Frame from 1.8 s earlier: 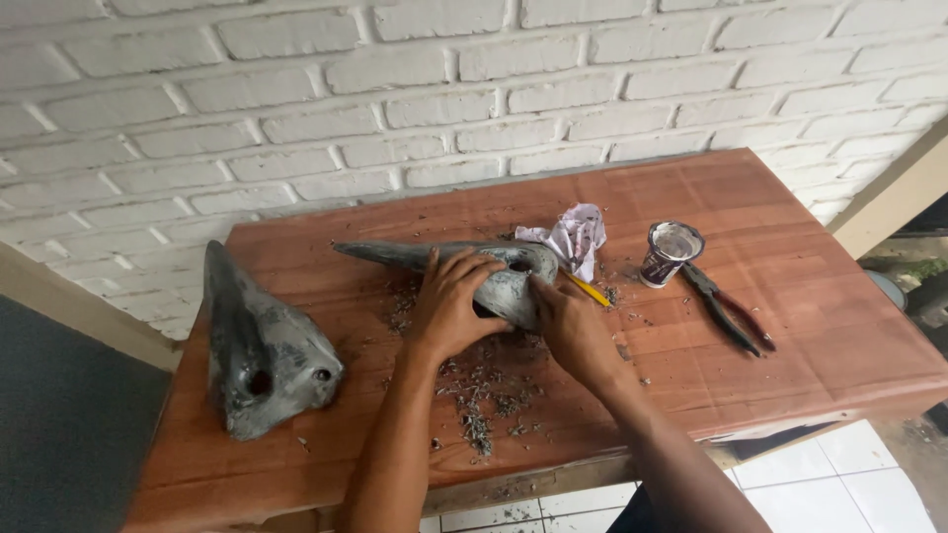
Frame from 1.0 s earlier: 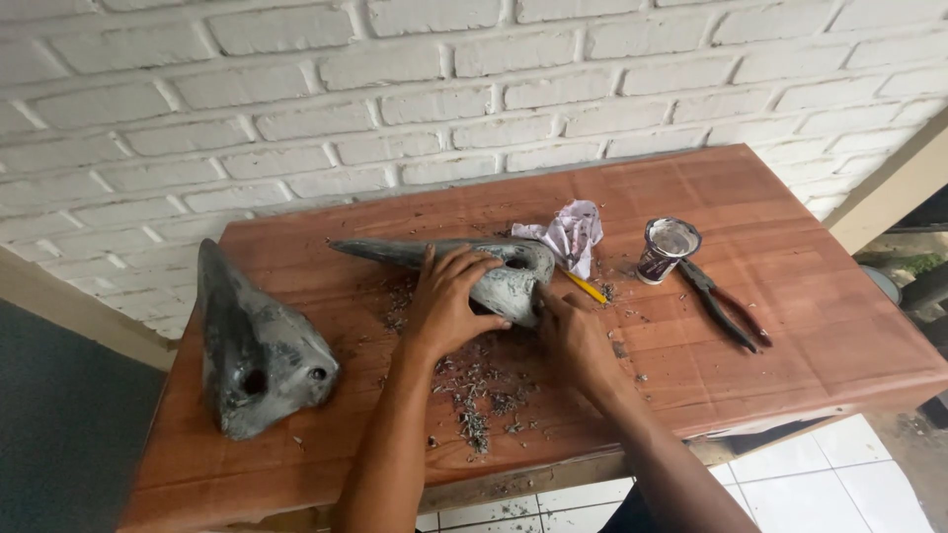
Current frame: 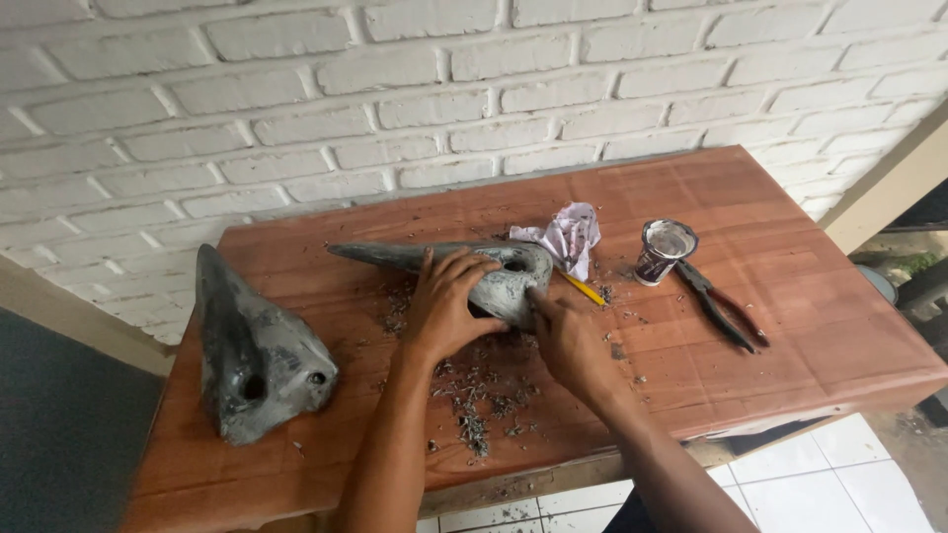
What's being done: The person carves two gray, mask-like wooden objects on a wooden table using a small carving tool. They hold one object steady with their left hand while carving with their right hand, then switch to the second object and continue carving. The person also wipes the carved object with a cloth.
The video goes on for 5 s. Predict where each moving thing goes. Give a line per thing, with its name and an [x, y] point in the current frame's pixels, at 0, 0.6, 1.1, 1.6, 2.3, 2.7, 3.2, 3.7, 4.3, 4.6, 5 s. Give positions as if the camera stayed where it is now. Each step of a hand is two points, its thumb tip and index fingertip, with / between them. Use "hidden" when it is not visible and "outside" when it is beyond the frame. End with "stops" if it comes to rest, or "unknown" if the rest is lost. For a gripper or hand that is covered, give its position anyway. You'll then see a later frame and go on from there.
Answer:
right hand: [536, 317]/[529, 299] [535, 311]/[528, 289] [531, 319]/[521, 299] [536, 304]/[530, 285] [542, 299]/[538, 281] [546, 301]/[540, 281] [544, 316]/[539, 304] [539, 320]/[532, 302] [547, 296]/[540, 274] [554, 293]/[551, 268] [543, 344]/[527, 313]

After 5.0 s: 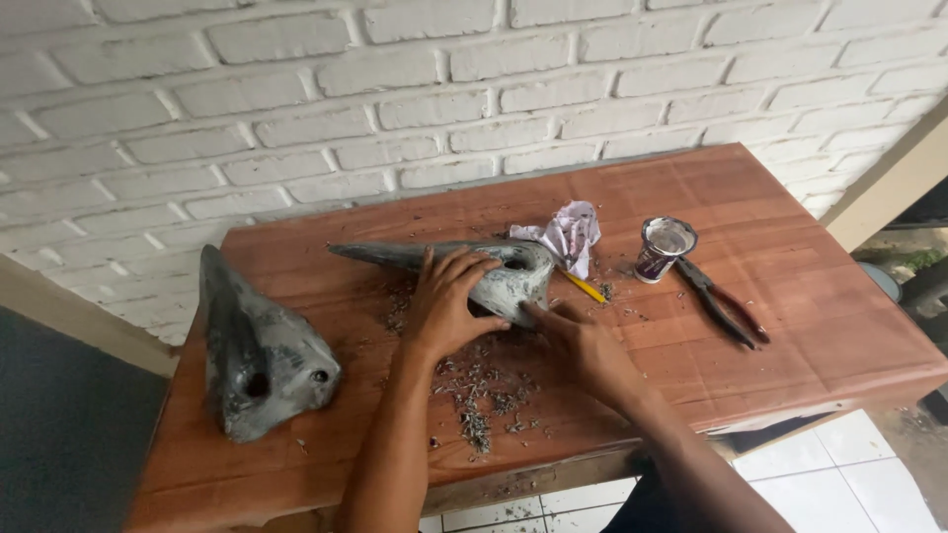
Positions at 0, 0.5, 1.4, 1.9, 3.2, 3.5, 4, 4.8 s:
right hand: [541, 341]/[524, 311] [542, 339]/[527, 322] [527, 293]/[524, 291] [523, 299]/[523, 296] [547, 312]/[553, 323] [529, 305]/[526, 309] [539, 318]/[544, 324] [506, 297]/[503, 295]

